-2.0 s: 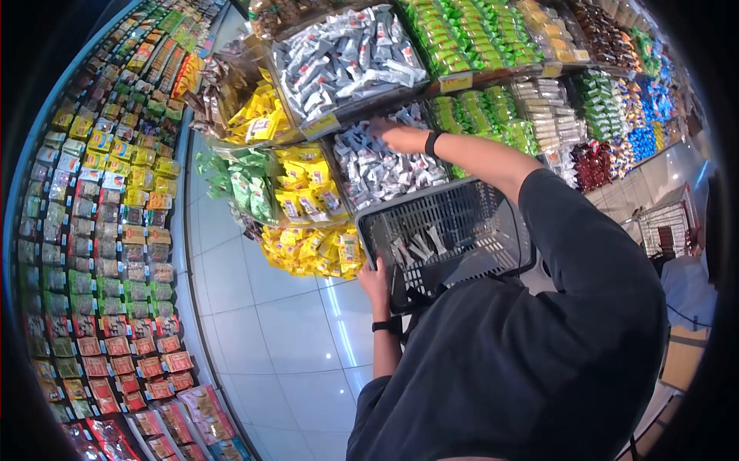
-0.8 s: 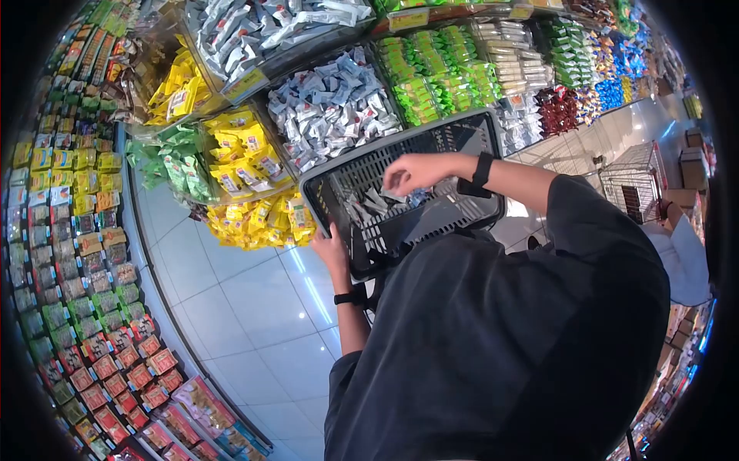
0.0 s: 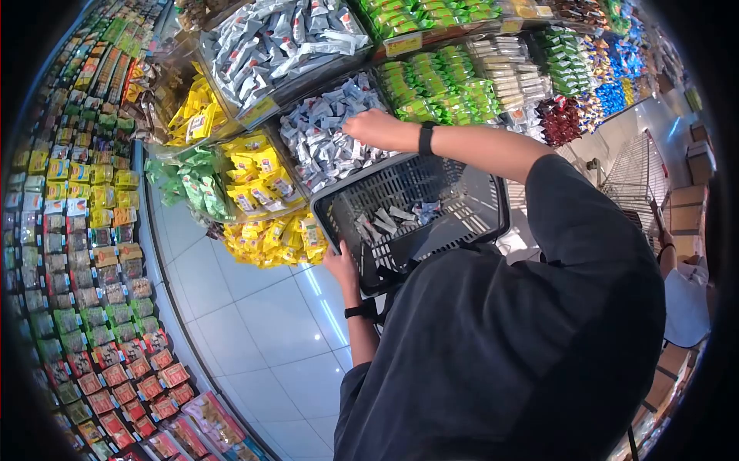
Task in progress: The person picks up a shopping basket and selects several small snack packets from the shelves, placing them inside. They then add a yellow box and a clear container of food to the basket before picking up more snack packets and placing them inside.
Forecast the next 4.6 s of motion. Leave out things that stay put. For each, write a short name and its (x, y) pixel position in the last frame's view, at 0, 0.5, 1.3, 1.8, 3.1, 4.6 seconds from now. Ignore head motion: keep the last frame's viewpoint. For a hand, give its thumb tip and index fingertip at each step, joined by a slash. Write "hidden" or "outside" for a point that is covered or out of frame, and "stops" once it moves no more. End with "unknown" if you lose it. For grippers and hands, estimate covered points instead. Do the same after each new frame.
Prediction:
second white snack packets: (345, 130) (447, 195) (437, 211) (436, 211) hidden hidden
bright green snack packets: (411, 90) (411, 90) (411, 90) (416, 102) (444, 198) (445, 185)
right hand: (358, 136)/(357, 133) (452, 195)/(445, 182) (419, 121)/(404, 101) (427, 122)/(403, 101) (434, 198)/(444, 193) (438, 192)/(437, 178)

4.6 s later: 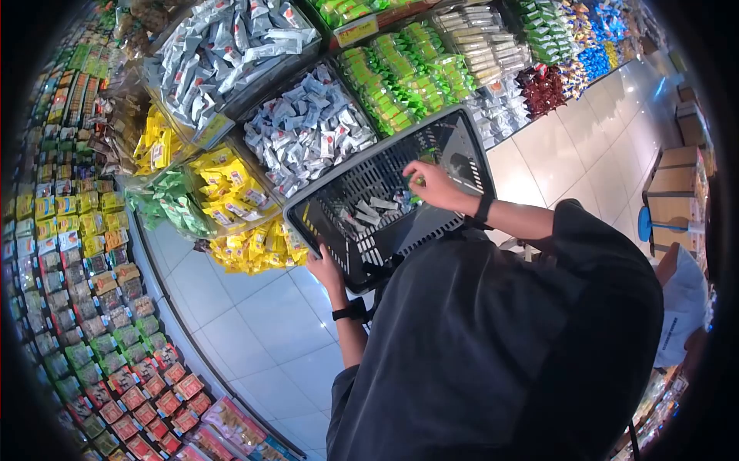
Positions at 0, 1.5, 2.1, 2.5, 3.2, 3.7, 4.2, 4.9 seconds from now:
gray shopping basket: (387, 198) (389, 207) (392, 206) (407, 221) (453, 253) (438, 273) (412, 286) (382, 319)
bright green snack packets: (418, 180) (414, 179) (424, 185) (439, 195) (477, 229) (465, 252) (440, 269) (402, 286)
left hand: (320, 241)/(319, 242) (321, 240)/(319, 240) (320, 238)/(321, 242) (335, 260)/(339, 269) (402, 307)/(398, 303) (388, 324)/(389, 320) (358, 327)/(359, 323) (367, 381)/(359, 376)
right hand: (414, 182)/(412, 168) (412, 167)/(414, 168) (474, 166)/(484, 155) (494, 189)/(498, 175) (518, 214)/(511, 202) (496, 227)/(490, 218) (480, 246)/(477, 236) (398, 252)/(389, 243)

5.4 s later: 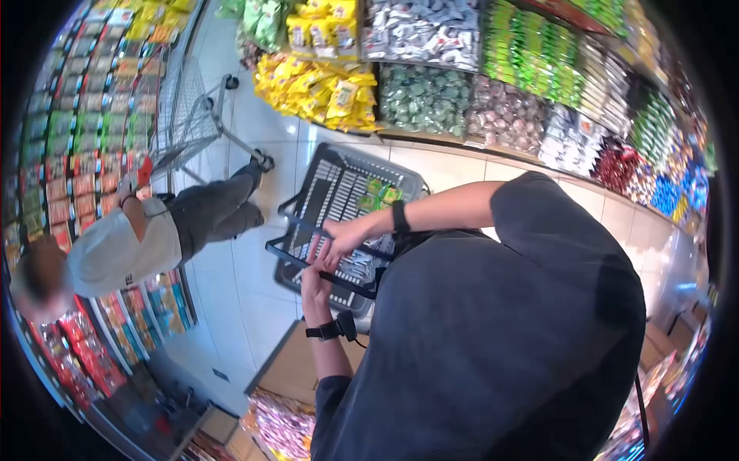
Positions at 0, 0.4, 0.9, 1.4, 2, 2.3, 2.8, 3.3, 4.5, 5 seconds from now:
gray shopping basket: (346, 225) (320, 228) (305, 215) (322, 208) (333, 207) (338, 208) (339, 201) (324, 206) (227, 189) (240, 168)
bright green snack packets: (380, 196) (356, 203) (337, 183) (352, 173) (360, 170) (362, 172) (362, 168) (345, 164) (241, 166) (263, 145)
first dark green wrapped snack: hidden hidden hidden (450, 90) (383, 130) hidden hidden hidden hidden hidden
first yellow snack packet: hidden (342, 99) (342, 99) (342, 99) (342, 99) (342, 99) (342, 99) (342, 99) (284, 119) (246, 166)
left hand: (327, 269)/(320, 237) (289, 247)/(287, 238) (276, 238)/(278, 238) (291, 236)/(294, 236) (303, 235)/(307, 235) (309, 236)/(312, 237) (311, 234)/(315, 235) (295, 240)/(299, 241) (214, 204)/(218, 206) (215, 178)/(219, 181)
right hand: (333, 256)/(322, 246) (345, 194)/(349, 188) (447, 98)/(451, 80) (449, 90)/(453, 81) (391, 136)/(381, 130) (421, 87)/(416, 76) (412, 100)/(410, 89) (369, 135)/(368, 137) (284, 128)/(289, 128) (357, 96)/(358, 103)

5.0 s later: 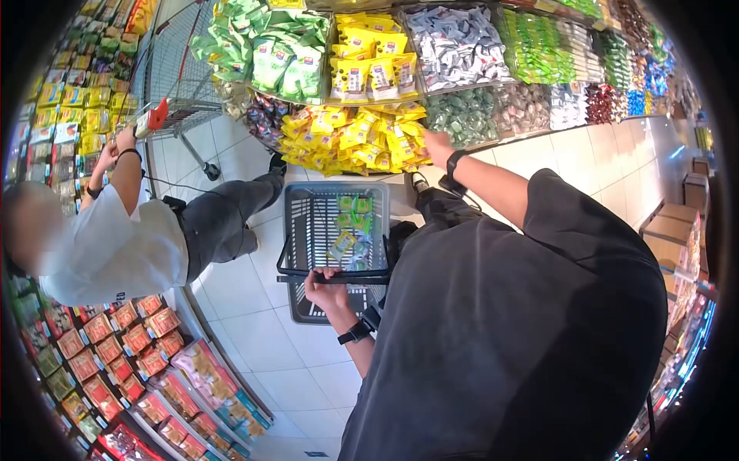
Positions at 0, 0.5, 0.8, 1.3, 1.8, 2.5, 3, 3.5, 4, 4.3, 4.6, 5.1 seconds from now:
gray shopping basket: (337, 249) (341, 239) (345, 237) (354, 238) (354, 248) (386, 246) (422, 245) (436, 226) (418, 231) (416, 237) (415, 237) (422, 238)
bright green snack packets: (354, 214) (362, 209) (367, 204) (374, 204) (370, 213) (408, 213) (439, 211) (459, 207) (436, 208) (435, 214) (433, 216) (441, 213)
first yellow snack packet: (343, 244) (347, 237) (352, 233) (359, 237) (355, 249) (396, 247) (439, 247) hidden hidden hidden hidden hidden
second yellow snack packet: (413, 135) (413, 136) (428, 139) (412, 165) (405, 155) (390, 231) (428, 232) (451, 228) (428, 231) (427, 238) (425, 238) (431, 236)
pinkish wrapped round snacks: hidden hidden hidden hidden hidden hidden hidden hidden (537, 99) (537, 99) (517, 100) (530, 95)
left hand: (311, 272)/(317, 273) (314, 259)/(319, 261) (316, 258)/(322, 260) (327, 258)/(331, 259) (329, 267)/(335, 268) (356, 271)/(361, 275) (397, 270)/(402, 276) (423, 256)/(426, 260) (421, 264)/(425, 267) (420, 267)/(425, 270) (419, 269)/(424, 272) (427, 266)/(431, 271)
right hand: (418, 132)/(418, 139) (417, 133)/(412, 132) (430, 141)/(423, 136) (401, 170)/(404, 168) (410, 160)/(410, 162) (473, 182)/(477, 184) (563, 168)/(562, 167) (601, 72)/(601, 68) (530, 121)/(531, 103) (508, 106)/(517, 90) (497, 97)/(498, 91) (513, 98)/(516, 89)

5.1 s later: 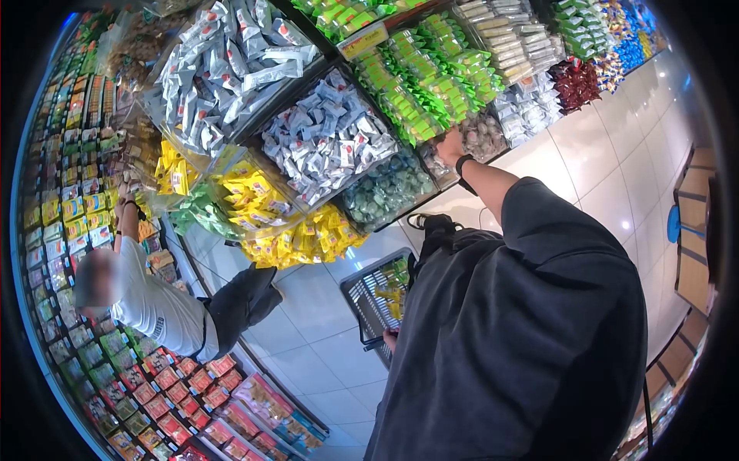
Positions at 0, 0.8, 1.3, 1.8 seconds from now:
gray shopping basket: (381, 300) (394, 315) (400, 324) (405, 319)
bright green snack packets: (398, 272) (407, 284) (416, 302) (424, 291)
first yellow snack packet: hidden (398, 313) (395, 327) (415, 319)
second yellow snack packet: (390, 296) (394, 301) (397, 315) (412, 309)
pinkish wrapped round snacks: (440, 143) (463, 194) (395, 312) hidden
right hand: (437, 139)/(441, 123) (462, 180)/(454, 172) (406, 307)/(387, 281) (511, 217)/(509, 212)

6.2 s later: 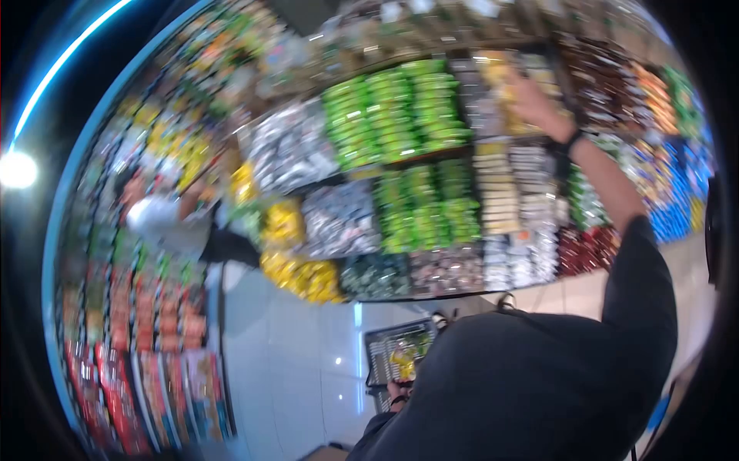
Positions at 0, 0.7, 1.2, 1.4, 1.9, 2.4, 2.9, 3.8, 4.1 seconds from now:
gray shopping basket: (400, 362) (398, 377) (392, 383) (398, 385) (421, 384) (442, 369) (450, 354) stops
bright green snack packets: (416, 345) (413, 357) (411, 355) (416, 355) (453, 375) (478, 351) (485, 329) stops
second yellow snack packet: (402, 360) (395, 368) (387, 369) (394, 372) hidden hidden hidden hidden hidden
yellow snack box: (503, 83) (537, 140) (445, 343) (420, 367) (417, 376) (441, 361) (452, 345) stops
clear container of dark food: (480, 108) (480, 108) (480, 108) (480, 108) (480, 108) (480, 108) (480, 108) (484, 110) (513, 102)
left hand: (391, 374)/(396, 377) (376, 390)/(381, 395) (369, 410)/(375, 413) (375, 408)/(381, 410) (395, 395)/(399, 399) (410, 380)/(411, 382) (420, 380)/(424, 382) stops
right hand: (513, 103)/(505, 74) (530, 153)/(527, 133) (443, 356)/(435, 346) (414, 376)/(414, 372) (436, 356)/(435, 352) (524, 220)/(522, 205) (505, 142)/(506, 118) (490, 129)/(487, 97) (509, 126)/(514, 94)

